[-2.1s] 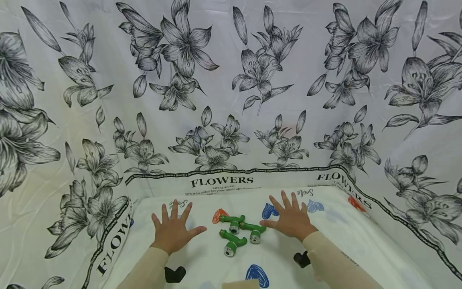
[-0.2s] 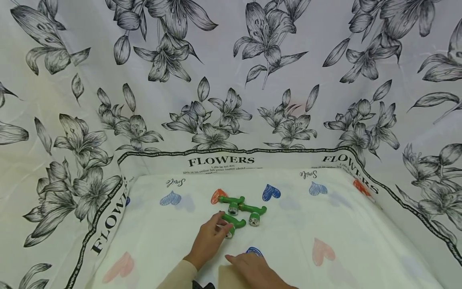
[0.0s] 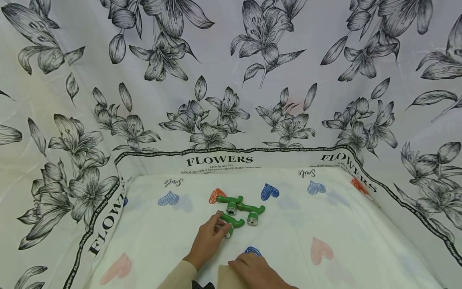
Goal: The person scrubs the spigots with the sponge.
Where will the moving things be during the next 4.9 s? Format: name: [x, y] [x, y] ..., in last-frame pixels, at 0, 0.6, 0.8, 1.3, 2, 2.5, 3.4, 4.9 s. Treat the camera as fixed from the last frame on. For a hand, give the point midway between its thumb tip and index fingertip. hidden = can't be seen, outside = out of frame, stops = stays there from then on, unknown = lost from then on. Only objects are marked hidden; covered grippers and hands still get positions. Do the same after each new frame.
green spigot: [230, 222] [229, 224] [229, 221] [230, 213] [232, 216] [240, 219] [226, 212] [228, 217]
beige sponge: [230, 278] [256, 236] [263, 226] [256, 216] [251, 214] [259, 206] [245, 224] [249, 226]
left hand: [222, 219] [226, 231] [223, 226] [220, 212] [230, 215] [230, 217] [222, 212] [223, 216]
right hand: [224, 280] [249, 238] [256, 226] [248, 218] [242, 215] [251, 207] [236, 225] [240, 228]

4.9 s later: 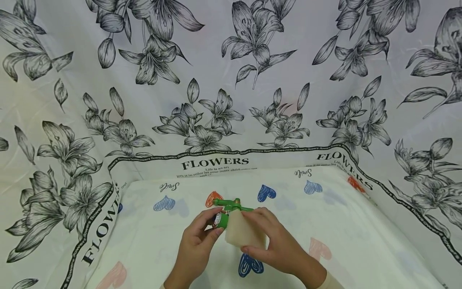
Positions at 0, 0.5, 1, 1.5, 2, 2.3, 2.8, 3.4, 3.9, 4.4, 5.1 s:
green spigot: [224, 220] [230, 228] [230, 228] [225, 224] [224, 225] [228, 230] stops
beige sponge: [244, 230] [251, 220] [251, 222] [249, 231] [249, 230] [251, 225] [257, 219] [252, 225] [251, 229] [257, 219] [252, 229]
left hand: [218, 220] [220, 223] [219, 223] [216, 225] [214, 223] [218, 228] [220, 232] stops
right hand: [235, 232] [242, 221] [243, 222] [240, 232] [243, 230] [245, 227] [250, 218] [245, 225] [244, 229] [249, 219] [245, 226]

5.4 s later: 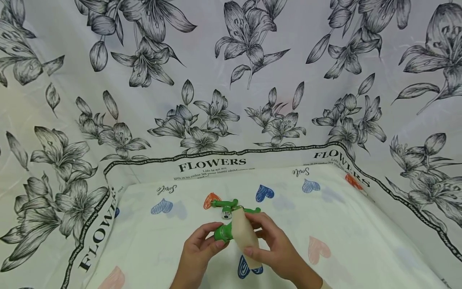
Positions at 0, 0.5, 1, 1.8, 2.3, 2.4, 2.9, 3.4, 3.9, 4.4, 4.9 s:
green spigot: [224, 233] [226, 243] [235, 242] [222, 229] [229, 238] [232, 238] [229, 236] [221, 227] [231, 236] [218, 224] [216, 227]
beige sponge: [244, 233] [239, 233] [247, 224] [238, 236] [245, 227] [247, 226] [246, 227] [238, 235] [249, 221] [237, 238] [237, 242]
left hand: [218, 233] [229, 245] [233, 249] [227, 240] [230, 242] [230, 243] [231, 241] [224, 238] [229, 242] [221, 235] [220, 233]
right hand: [239, 231] [233, 231] [241, 221] [232, 234] [237, 225] [239, 222] [238, 225] [231, 233] [241, 220] [231, 237] [229, 240]

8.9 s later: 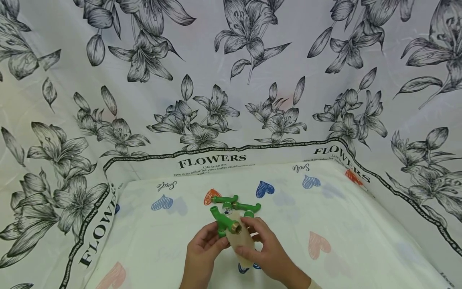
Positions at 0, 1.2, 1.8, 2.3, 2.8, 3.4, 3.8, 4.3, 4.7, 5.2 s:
green spigot: [224, 222] [226, 228] [218, 223] [221, 227] [220, 223] [218, 223] [220, 225] [215, 223] [212, 222] [217, 225]
beige sponge: [240, 239] [244, 234] [236, 241] [241, 236] [239, 240] [236, 244] [240, 236] [236, 237] [230, 237] [240, 223]
left hand: [221, 230] [224, 235] [217, 230] [221, 234] [217, 230] [218, 231] [213, 233] [211, 224] stops
right hand: [232, 232] [234, 228] [228, 240] [234, 231] [232, 235] [229, 239] [232, 232] [229, 234] [225, 238] [234, 221]

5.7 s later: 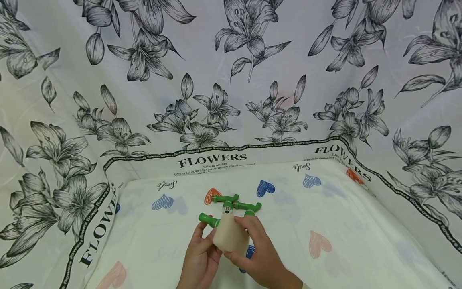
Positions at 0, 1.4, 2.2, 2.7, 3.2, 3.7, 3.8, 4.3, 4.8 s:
green spigot: [212, 222] [213, 223] [213, 223] [214, 225] [191, 223] [122, 233] [119, 238] [129, 233] [120, 245]
beige sponge: [231, 235] [235, 232] [235, 232] [235, 230] [233, 236] [264, 221] [266, 221] [282, 215] [311, 215]
left hand: [208, 223] [209, 224] [208, 225] [208, 226] [181, 217] [122, 235] [118, 240] [132, 229] [215, 200]
right hand: [224, 236] [227, 235] [228, 233] [228, 232] [228, 238] [258, 221] [260, 220] [277, 215] [306, 214]

